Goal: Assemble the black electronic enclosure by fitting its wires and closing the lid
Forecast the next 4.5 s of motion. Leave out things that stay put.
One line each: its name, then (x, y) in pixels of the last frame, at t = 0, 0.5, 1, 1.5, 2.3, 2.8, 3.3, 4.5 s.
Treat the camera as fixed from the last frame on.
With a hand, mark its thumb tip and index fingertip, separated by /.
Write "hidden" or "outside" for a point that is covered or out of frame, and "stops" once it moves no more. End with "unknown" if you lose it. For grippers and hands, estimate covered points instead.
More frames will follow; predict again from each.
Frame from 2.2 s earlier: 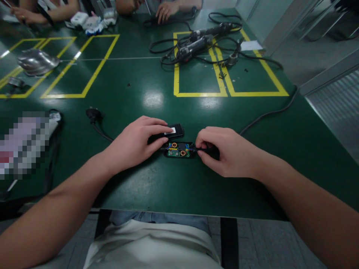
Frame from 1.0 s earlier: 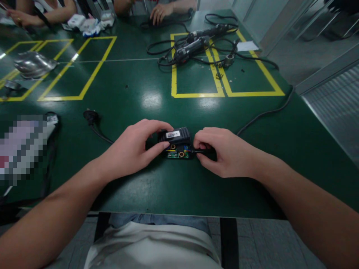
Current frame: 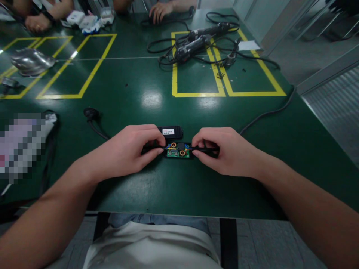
black enclosure lid with white label: (169, 132) (169, 132) (168, 127) (178, 148) (171, 132) (171, 132) (171, 132) (175, 130)
left hand: (162, 149)/(162, 151) (163, 151)/(162, 154) (164, 134)/(172, 128) (170, 156)/(180, 152) (166, 154)/(165, 154) (166, 152)/(165, 152) (167, 151)/(164, 155) (167, 139)/(170, 129)
right hand: (195, 152)/(195, 151) (197, 154)/(198, 154) (203, 155)/(202, 152) (200, 156)/(203, 152) (195, 153)/(196, 154) (197, 151)/(195, 153) (196, 152)/(199, 155) (197, 152)/(200, 149)

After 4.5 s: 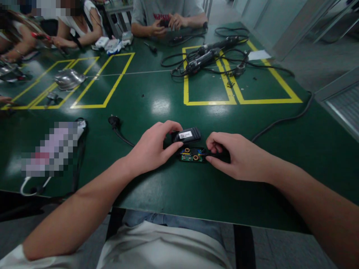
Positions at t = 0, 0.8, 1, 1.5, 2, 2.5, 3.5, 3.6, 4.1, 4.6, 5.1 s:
black enclosure lid with white label: (187, 135) (184, 139) (184, 139) (187, 135) (193, 151) (183, 137) (183, 137) (183, 137) (187, 140) (184, 139) (186, 135)
left hand: (179, 144)/(182, 135) (176, 153)/(176, 153) (177, 154)/(176, 156) (179, 144)/(187, 129) (183, 157)/(194, 144) (175, 141)/(178, 139) (175, 140)/(181, 140) (175, 139)/(183, 134) (178, 144)/(185, 142) (175, 144)/(182, 139) (177, 141)/(182, 136)
right hand: (209, 157)/(211, 154) (207, 155)/(207, 156) (208, 156)/(209, 158) (213, 159)/(216, 153) (213, 160)/(215, 153) (204, 155)/(205, 152) (207, 154)/(207, 154) (208, 155)/(206, 153) (210, 158)/(213, 152) (210, 157)/(212, 154) (206, 154)/(204, 141)

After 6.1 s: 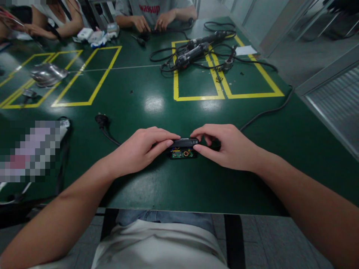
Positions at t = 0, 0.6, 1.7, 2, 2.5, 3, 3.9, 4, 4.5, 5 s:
black enclosure lid with white label: (184, 142) (187, 143) (183, 149) (183, 149) (183, 149) (181, 139) (172, 132) (172, 132) (172, 132) (183, 147)
left hand: (173, 142)/(181, 141) (175, 146)/(183, 142) (173, 156)/(181, 148) (173, 156)/(181, 148) (174, 157)/(180, 148) (172, 146)/(177, 136) (169, 149)/(166, 151) (167, 148)/(166, 150) (167, 137)/(173, 128) (177, 156)/(185, 145)
right hand: (194, 147)/(191, 142) (194, 149)/(191, 144) (193, 157)/(190, 148) (193, 157)/(189, 149) (191, 157)/(190, 150) (192, 158)/(193, 144) (197, 148)/(198, 149) (199, 148)/(199, 150) (200, 147)/(200, 150) (197, 134)/(204, 140)

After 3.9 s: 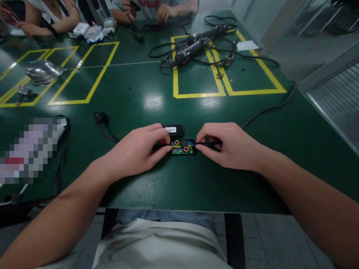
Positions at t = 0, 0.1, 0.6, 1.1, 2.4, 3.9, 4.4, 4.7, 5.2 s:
black enclosure lid with white label: (172, 130) (172, 130) (172, 130) (183, 145) (169, 126) (182, 143) (175, 131) stops
left hand: (168, 147)/(165, 149) (167, 147)/(166, 149) (166, 135)/(173, 126) (177, 155)/(185, 143) (168, 147)/(165, 148) (176, 151)/(185, 143) (167, 137)/(169, 133) (167, 146)/(167, 148) (169, 146)/(168, 149)
right hand: (197, 147)/(199, 147) (199, 146)/(199, 148) (200, 146)/(200, 149) (197, 132)/(204, 138) (194, 145)/(194, 145) (202, 149)/(203, 142) (198, 148)/(198, 145) (195, 146)/(196, 145) (198, 146)/(199, 148)

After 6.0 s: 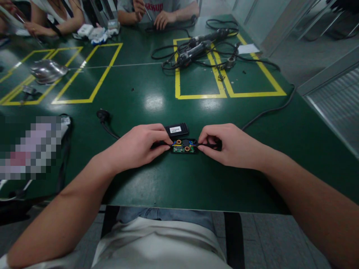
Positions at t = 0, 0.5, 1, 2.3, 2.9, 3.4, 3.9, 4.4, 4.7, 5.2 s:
black enclosure lid with white label: (177, 130) (177, 130) (171, 127) (176, 131) (177, 130) (176, 130) (184, 144) (183, 134) (175, 129) (175, 129)
left hand: (168, 146)/(171, 148) (164, 146)/(167, 149) (165, 134)/(171, 128) (168, 139)/(167, 137) (169, 144)/(168, 145) (167, 135)/(178, 129) (175, 151)/(186, 146) (173, 141)/(179, 130) (168, 137)/(165, 138) (170, 143)/(169, 145)
right hand: (199, 148)/(202, 150) (202, 147)/(199, 148) (202, 149)/(199, 143) (197, 149)/(198, 146) (199, 144)/(199, 145) (203, 149)/(203, 148) (205, 150)/(206, 147) (203, 148)/(205, 147) (200, 147)/(200, 147) (200, 145)/(200, 145)

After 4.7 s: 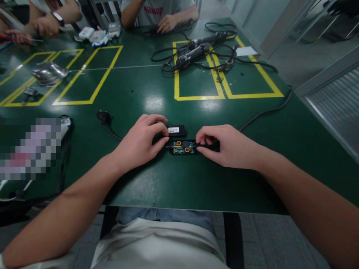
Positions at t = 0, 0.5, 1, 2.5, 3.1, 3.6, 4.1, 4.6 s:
black enclosure lid with white label: (174, 130) (174, 130) (174, 130) (174, 130) (174, 130) (174, 125) (183, 144) (184, 144)
left hand: (167, 138)/(165, 139) (169, 143)/(168, 146) (170, 145)/(170, 146) (167, 146)/(172, 147) (167, 139)/(170, 141) (166, 133)/(172, 121) (175, 152)/(185, 144) (174, 152)/(185, 143)
right hand: (199, 148)/(199, 148) (199, 146)/(199, 146) (200, 146)/(200, 147) (201, 150)/(200, 146) (200, 149)/(203, 150) (198, 148)/(201, 146) (200, 154)/(196, 142) (194, 154)/(195, 143)

